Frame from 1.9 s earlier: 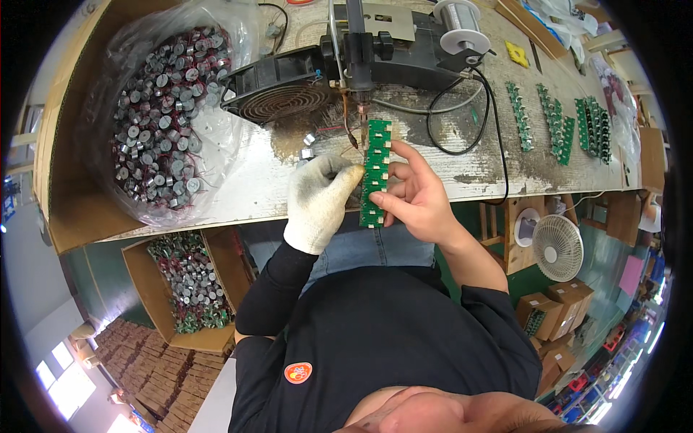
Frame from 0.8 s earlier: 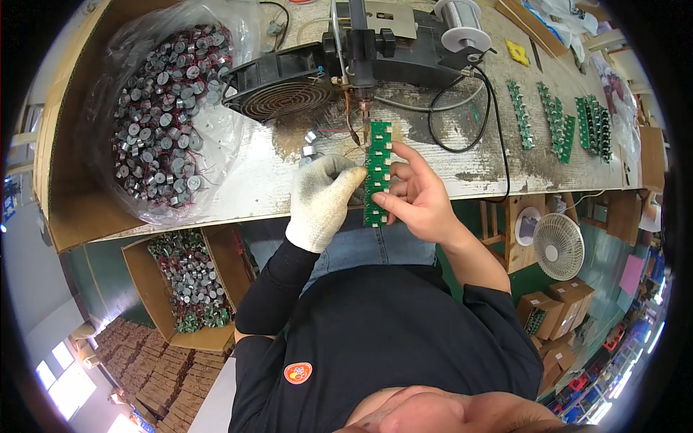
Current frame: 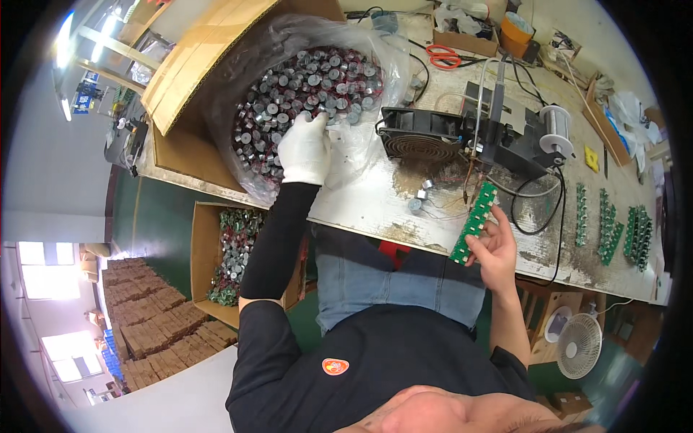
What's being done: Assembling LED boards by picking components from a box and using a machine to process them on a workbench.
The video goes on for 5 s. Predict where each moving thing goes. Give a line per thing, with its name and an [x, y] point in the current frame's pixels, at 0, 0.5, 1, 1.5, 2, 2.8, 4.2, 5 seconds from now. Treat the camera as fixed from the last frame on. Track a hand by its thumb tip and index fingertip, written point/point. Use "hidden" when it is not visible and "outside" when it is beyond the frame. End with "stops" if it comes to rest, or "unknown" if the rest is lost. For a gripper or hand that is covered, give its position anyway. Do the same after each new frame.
small round silver component with wires: hidden [317, 142] [363, 182] hidden hidden hidden hidden hidden
left hand: [323, 134]/[324, 125] [310, 127]/[306, 122] [348, 166]/[345, 162] [421, 225]/[422, 225] [447, 228]/[449, 233] [447, 221]/[446, 222] [446, 219]/[440, 223] [341, 153]/[321, 152]
right hand: [470, 238]/[486, 203] [470, 239]/[485, 205] [470, 240]/[485, 205] [460, 253]/[484, 206] [460, 250]/[481, 206] [465, 240]/[486, 197] [458, 245]/[481, 204] [472, 232]/[493, 197]

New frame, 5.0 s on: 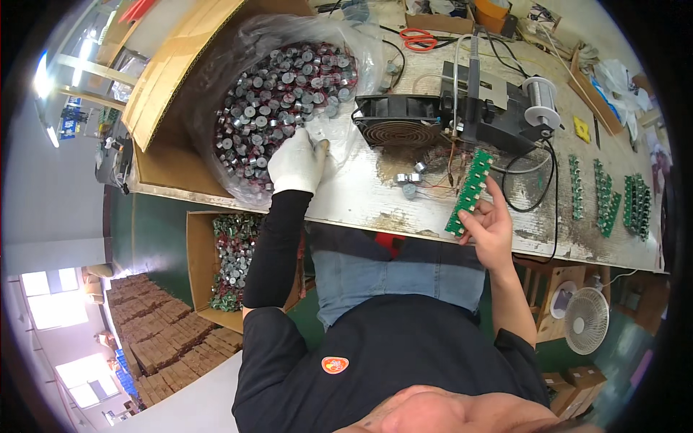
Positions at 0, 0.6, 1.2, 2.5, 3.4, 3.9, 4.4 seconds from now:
small round silver component with wires: hidden [345, 177] [381, 202] hidden hidden hidden hidden
left hand: [323, 147]/[303, 147] [334, 171]/[324, 170] [380, 184]/[379, 175] [438, 206]/[439, 210] [436, 207]/[437, 209] [436, 200]/[437, 201] [438, 200]/[438, 204]

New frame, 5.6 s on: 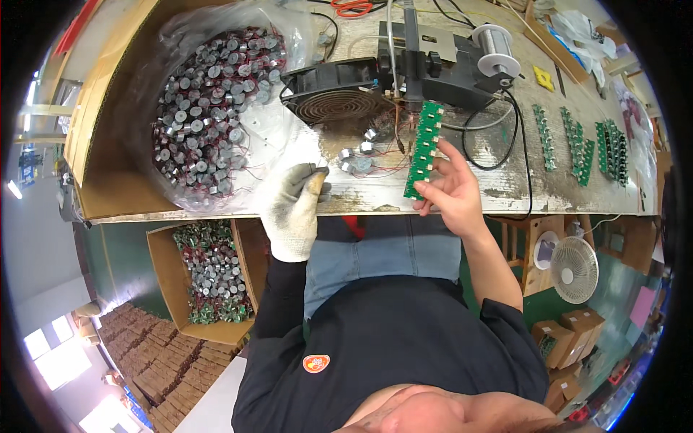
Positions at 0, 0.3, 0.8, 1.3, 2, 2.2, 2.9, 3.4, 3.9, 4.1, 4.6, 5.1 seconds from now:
green circuit board strip with white connectors: [423, 150] [416, 150] [421, 147] [423, 140] [422, 141] [421, 141] [423, 141] [431, 140] [434, 136] [435, 136] [434, 132] [428, 135]
left hand: [317, 176]/[310, 167] [370, 187]/[368, 180] [389, 175]/[389, 172] [386, 167]/[390, 169] [386, 168]/[391, 169] [388, 168]/[390, 170] [393, 170]/[392, 172] [364, 184]/[355, 171] [236, 173]/[230, 160] [241, 173]/[234, 156] [256, 170]/[257, 164] [319, 176]/[320, 168]
right hand: [421, 185]/[433, 140] [415, 191]/[426, 142] [417, 188]/[431, 137] [419, 179]/[434, 129] [417, 181]/[433, 131] [417, 181]/[432, 130] [418, 181]/[433, 131] [424, 178]/[441, 132] [429, 170]/[446, 129] [429, 168]/[446, 128] [428, 166]/[444, 126] [422, 171]/[437, 127]

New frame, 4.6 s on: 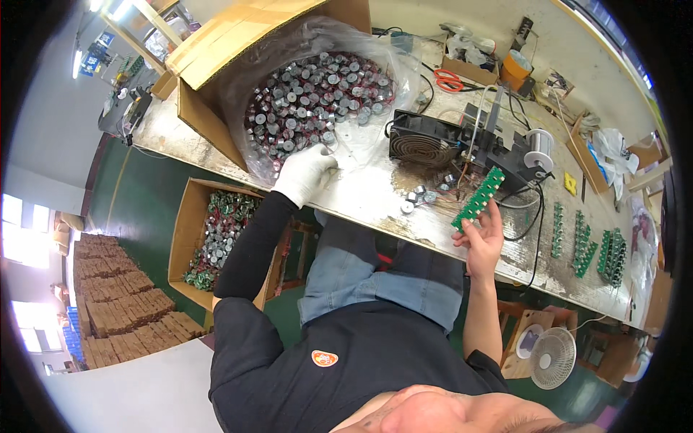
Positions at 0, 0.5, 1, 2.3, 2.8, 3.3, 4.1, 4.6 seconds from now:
left hand: [332, 171]/[334, 167] [385, 196]/[387, 192] [414, 213]/[415, 212] [439, 216]/[437, 218] [437, 216]/[436, 217] [441, 215]/[438, 216] [441, 213]/[437, 214] [442, 222]/[436, 219]

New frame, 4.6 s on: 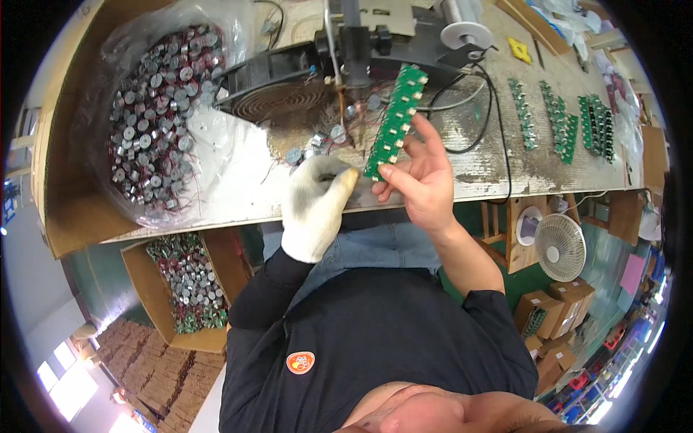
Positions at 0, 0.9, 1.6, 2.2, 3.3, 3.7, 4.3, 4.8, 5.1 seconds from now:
green circuit board strip with white connectors: [395, 122] [468, 152] [484, 146] [442, 121] [450, 103] [462, 101] [454, 92] [461, 97] [450, 107]
left hand: [353, 174]/[346, 170] [332, 220]/[319, 212] [482, 163]/[477, 149] [472, 138]/[481, 132] [457, 118]/[460, 103] [448, 108]/[454, 99] [440, 95]/[445, 90] [458, 114]/[458, 98] [462, 114]/[463, 105]
right hand: [387, 169]/[407, 112] [460, 193]/[478, 140] [535, 142]/[524, 125] [496, 117]/[490, 123] [490, 94]/[469, 87] [473, 95]/[469, 91] [462, 85]/[456, 80] [457, 94]/[453, 85] [448, 173]/[502, 105]

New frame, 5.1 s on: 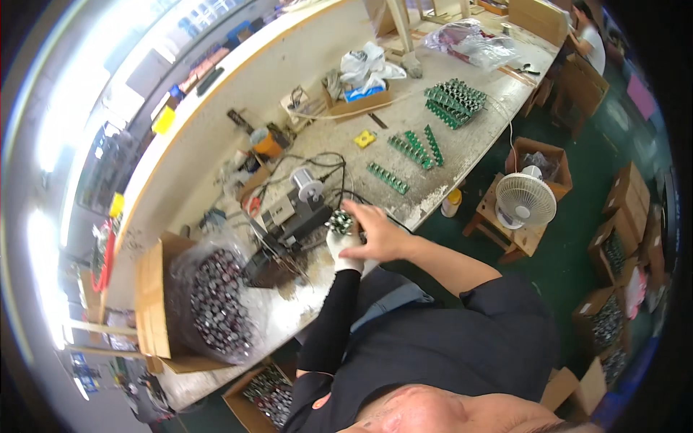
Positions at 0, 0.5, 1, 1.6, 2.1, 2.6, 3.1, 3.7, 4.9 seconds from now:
green circuit board strip with white connectors: [340, 222] [273, 354] hidden hidden hidden hidden hidden hidden hidden
green circuit board strip with white connectors: [388, 178] [388, 178] [392, 172] [397, 165] [408, 211] [355, 249] [352, 249] [354, 256] [330, 296]
small round silver component with wires: [300, 283] [300, 283] [300, 283] [300, 283] [300, 283] [300, 283] [300, 283] [284, 286] [289, 284]
left hand: [347, 219]/[347, 214] [280, 343]/[281, 345] [301, 430]/[306, 423] [254, 350]/[248, 350] [245, 338]/[245, 340] [264, 316]/[265, 313] [313, 301]/[309, 293] [304, 304]/[296, 294] [317, 287]/[323, 288]
right hand: [345, 256]/[348, 201] [404, 167]/[411, 150] [381, 160]/[388, 140] [406, 146]/[407, 142] [430, 194]/[429, 183] [374, 248]/[374, 237] [371, 247]/[372, 239] [367, 251]/[371, 243] [341, 294]/[335, 274]

